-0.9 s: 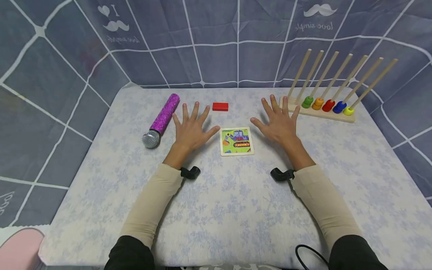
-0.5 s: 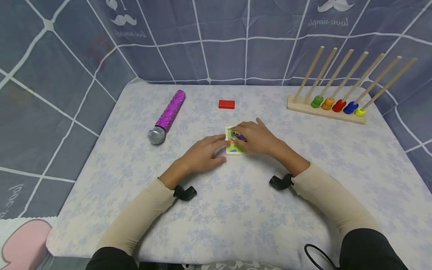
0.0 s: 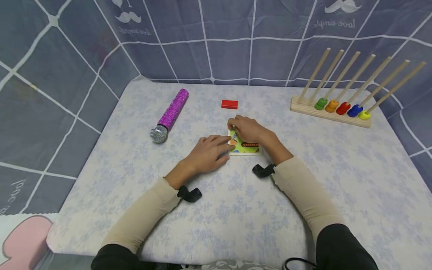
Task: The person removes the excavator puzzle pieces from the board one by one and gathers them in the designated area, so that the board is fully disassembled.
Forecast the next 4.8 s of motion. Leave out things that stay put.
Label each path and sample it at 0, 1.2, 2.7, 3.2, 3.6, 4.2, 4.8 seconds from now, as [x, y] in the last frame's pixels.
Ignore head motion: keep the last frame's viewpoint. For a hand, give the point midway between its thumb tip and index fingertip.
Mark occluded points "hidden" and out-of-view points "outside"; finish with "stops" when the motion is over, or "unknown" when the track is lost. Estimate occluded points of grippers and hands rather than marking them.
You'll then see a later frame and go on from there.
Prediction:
green corner puzzle piece: [233, 133] [233, 133] [251, 120] [278, 126] stops
right hand: [230, 129] [231, 129] [248, 123] [274, 127] [275, 127] [238, 134] [239, 133]

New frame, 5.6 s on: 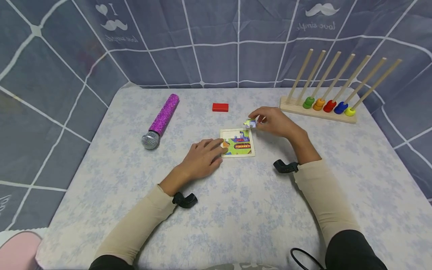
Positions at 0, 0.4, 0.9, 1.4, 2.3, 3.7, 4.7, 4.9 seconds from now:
excavator cab puzzle piece: [250, 123] [281, 125] stops
green and blue corner puzzle piece: [246, 134] [246, 134] [246, 134] [246, 134] [246, 134] [245, 134] [288, 125] [288, 127]
right hand: [252, 122] [284, 124] [278, 125] [278, 124] [273, 121] [238, 138] [285, 124] [283, 127]

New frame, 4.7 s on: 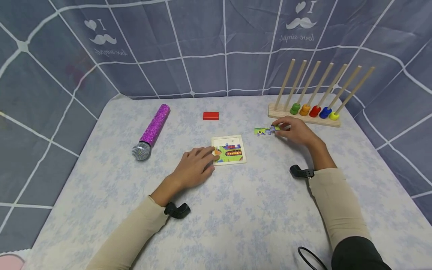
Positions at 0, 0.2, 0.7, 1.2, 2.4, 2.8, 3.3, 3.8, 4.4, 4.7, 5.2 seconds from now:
right hand: [273, 129] [271, 131] [272, 132] [271, 133] [234, 141] [213, 150] stops

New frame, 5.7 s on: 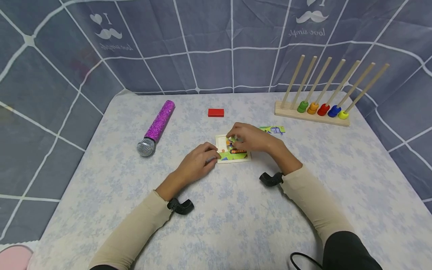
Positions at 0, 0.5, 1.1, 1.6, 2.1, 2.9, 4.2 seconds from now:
green and orange puzzle piece: [232, 142] [268, 142] [267, 142] [266, 142] hidden hidden hidden
right hand: [228, 142] [265, 145] [265, 145] [263, 142] [229, 145] [226, 149] [226, 149]

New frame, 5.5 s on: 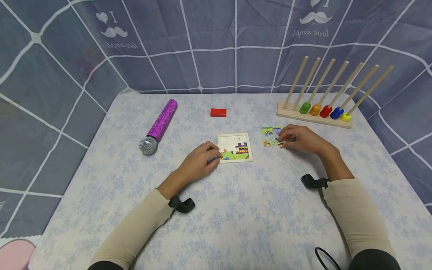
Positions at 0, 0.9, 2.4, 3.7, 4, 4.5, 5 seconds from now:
purple and red puzzle piece: [244, 146] [244, 146] [243, 145] [292, 139] stops
right hand: [278, 144] [279, 142] [238, 149] [292, 141] [291, 142] stops

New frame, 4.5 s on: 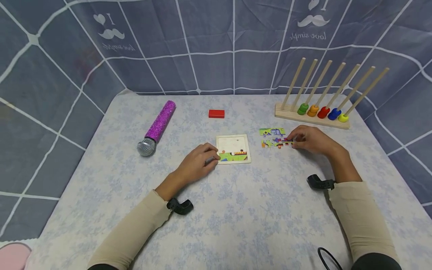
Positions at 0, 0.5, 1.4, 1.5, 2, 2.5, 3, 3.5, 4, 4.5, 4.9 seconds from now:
lime green puzzle piece with blue patch: [225, 157] [225, 157] [225, 157] [223, 156] [223, 156] [223, 157] [221, 158] [235, 151] [269, 160] stops
right hand: [288, 143] [286, 142] [225, 154] [220, 157] [220, 159] [221, 157] [217, 156] [233, 151] [268, 162] [268, 165] [268, 166]

